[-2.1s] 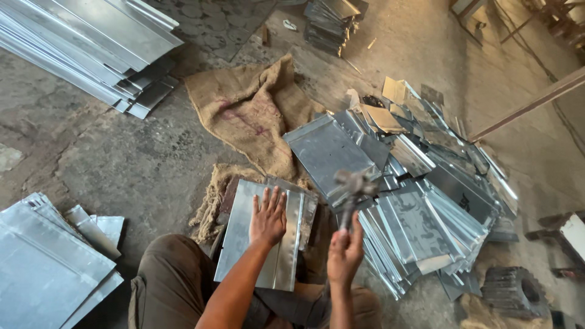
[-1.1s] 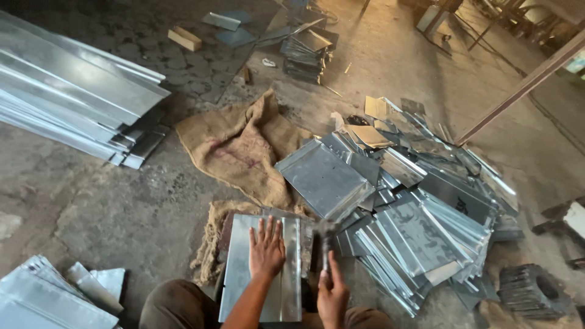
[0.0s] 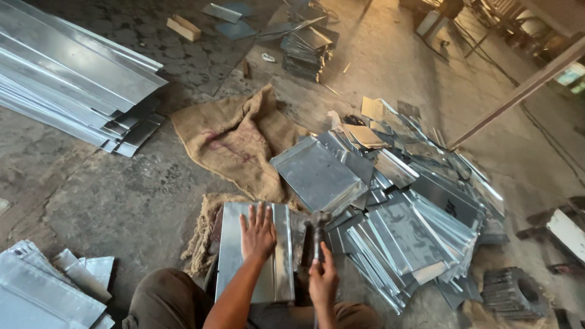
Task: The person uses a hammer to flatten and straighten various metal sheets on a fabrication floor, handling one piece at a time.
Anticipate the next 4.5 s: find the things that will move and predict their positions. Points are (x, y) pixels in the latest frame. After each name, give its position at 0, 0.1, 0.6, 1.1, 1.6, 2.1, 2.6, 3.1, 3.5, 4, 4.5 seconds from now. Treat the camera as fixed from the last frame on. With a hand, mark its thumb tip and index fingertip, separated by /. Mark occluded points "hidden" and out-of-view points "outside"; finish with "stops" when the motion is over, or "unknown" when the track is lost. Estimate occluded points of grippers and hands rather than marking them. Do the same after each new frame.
ball-peen hammer: (317, 243) (329, 249) (340, 221) (355, 221) (347, 227) (317, 232) (297, 240) (300, 234) (332, 219) (330, 223) (339, 225)
seamed galvanized metal sheet: (255, 253) (254, 251) (255, 238) (256, 235) (253, 235) (250, 235) (252, 232) (252, 228) (252, 225) stops
right hand: (314, 262)/(322, 246) (324, 269)/(335, 251) (326, 239)/(336, 224) (341, 251)/(357, 233) (335, 257)/(347, 237) (317, 256)/(324, 239) (298, 253)/(300, 238) (300, 252)/(305, 237) (323, 250)/(332, 235) (322, 248)/(330, 236) (330, 251)/(349, 236)

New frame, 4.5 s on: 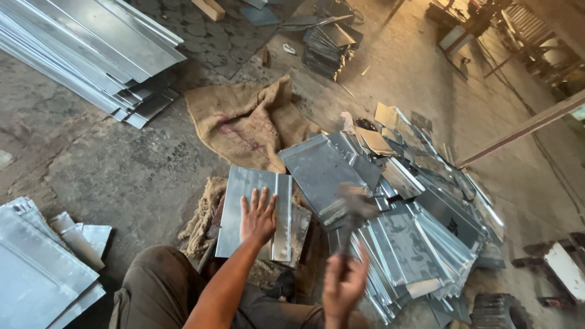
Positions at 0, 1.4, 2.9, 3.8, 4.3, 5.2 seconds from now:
ball-peen hammer: (348, 230) (309, 241) (304, 256) (304, 247) (310, 252) hidden
seamed galvanized metal sheet: (255, 214) (256, 211) (257, 207) (257, 208) (255, 213) (323, 242)
left hand: (274, 211)/(273, 193) (274, 209)/(272, 191) (273, 226)/(266, 204) (271, 230)/(264, 207) (269, 234)/(263, 212) (303, 239)/(297, 237)
right hand: (336, 255)/(356, 242) (302, 251)/(307, 251) (306, 271)/(309, 263) (303, 261)/(309, 250) (310, 267)/(316, 260) (290, 254)/(293, 262)

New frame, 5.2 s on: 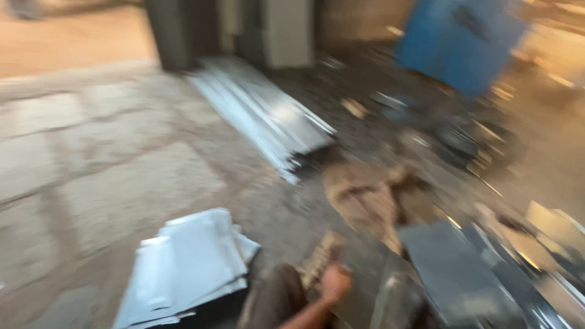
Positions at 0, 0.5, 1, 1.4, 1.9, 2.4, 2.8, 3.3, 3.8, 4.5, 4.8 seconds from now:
ball-peen hammer: hidden hidden hidden outside (392, 309) (395, 291) outside (423, 270) (347, 268) (378, 263) (397, 266)
seamed galvanized metal sheet: (370, 283) (353, 286) (334, 288) (322, 281) (301, 275) (298, 289) (302, 290) (304, 289) (303, 288) (304, 286) (305, 283)
left hand: (350, 275)/(345, 273) (330, 256)/(332, 253) (286, 260)/(290, 249) (310, 292)/(307, 287) (286, 272)/(274, 266) (284, 288)/(275, 279) (284, 288)/(272, 282) (285, 286)/(275, 282) (284, 284)/(274, 280) (286, 284)/(274, 280) (286, 279)/(275, 275)

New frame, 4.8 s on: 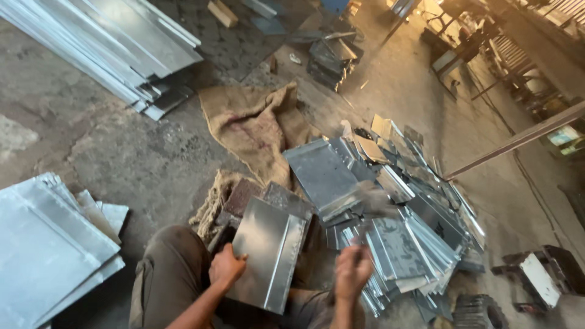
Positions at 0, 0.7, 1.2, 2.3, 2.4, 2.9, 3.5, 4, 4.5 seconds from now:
ball-peen hammer: (364, 228) (341, 235) (325, 246) (385, 227) (379, 235) (366, 228) (337, 225) (324, 228) (378, 232)
right hand: (352, 246)/(349, 245) (337, 254)/(329, 255) (319, 254)/(311, 262) (359, 249)/(355, 238) (351, 251)/(349, 238) (345, 249)/(344, 241) (319, 246)/(320, 239) (312, 250)/(314, 243) (349, 253)/(351, 245)

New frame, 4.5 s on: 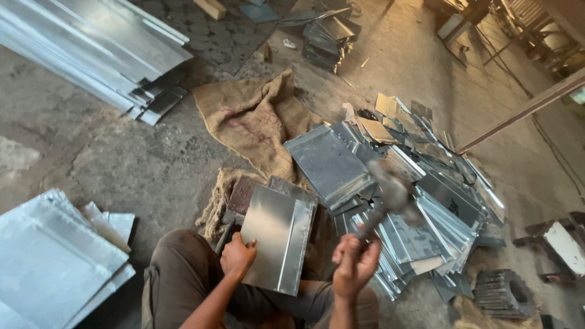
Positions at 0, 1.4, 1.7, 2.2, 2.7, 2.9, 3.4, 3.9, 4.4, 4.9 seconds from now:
ball-peen hammer: (378, 218) (328, 234) (336, 232) (415, 249) (306, 235) (369, 222) (320, 231) (459, 251) (359, 223) (301, 242)
seamed galvanized metal sheet: (275, 239) (278, 221) (281, 197) (284, 186) (282, 185) stops
left hand: (253, 241)/(241, 243) (256, 219)/(245, 218) (284, 210)/(281, 189) (282, 195)/(275, 178) (280, 193)/(275, 176) (281, 194)/(276, 178) (278, 194)/(273, 178) stops
right hand: (349, 241)/(351, 232) (325, 250)/(320, 259) (334, 251)/(327, 258) (381, 262)/(383, 246) (314, 241)/(313, 251) (360, 248)/(354, 249) (317, 246)/(315, 253) (449, 259)/(439, 243) (351, 252)/(347, 255) (304, 258)/(304, 266)

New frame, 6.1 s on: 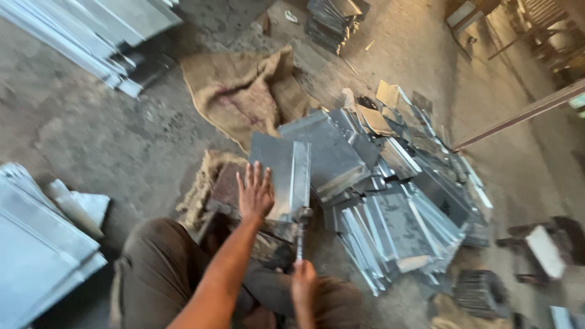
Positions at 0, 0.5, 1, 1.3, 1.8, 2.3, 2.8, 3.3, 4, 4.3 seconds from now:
ball-peen hammer: (301, 240) (408, 256) (351, 234) (299, 238) (337, 254) (344, 236) (323, 224) (310, 236) (303, 244) (297, 244)
seamed galvanized metal sheet: (278, 178) (276, 179) (277, 180) (278, 177) (279, 179) (267, 188) (266, 189) (264, 183) stops
left hand: (271, 185)/(268, 168) (269, 186)/(264, 168) (268, 186)/(263, 168) (268, 186)/(263, 167) (269, 192)/(248, 174) (253, 198)/(229, 177) (251, 199)/(227, 179) (249, 191)/(227, 174) (246, 187)/(226, 170) (246, 187)/(225, 170)
right hand: (305, 257)/(300, 260) (363, 269)/(355, 253) (333, 262)/(325, 259) (299, 257)/(295, 265) (333, 262)/(323, 268) (333, 264)/(328, 259) (315, 252)/(315, 243) (305, 260)/(307, 247) (300, 260)/(301, 251) (296, 262)/(304, 253)

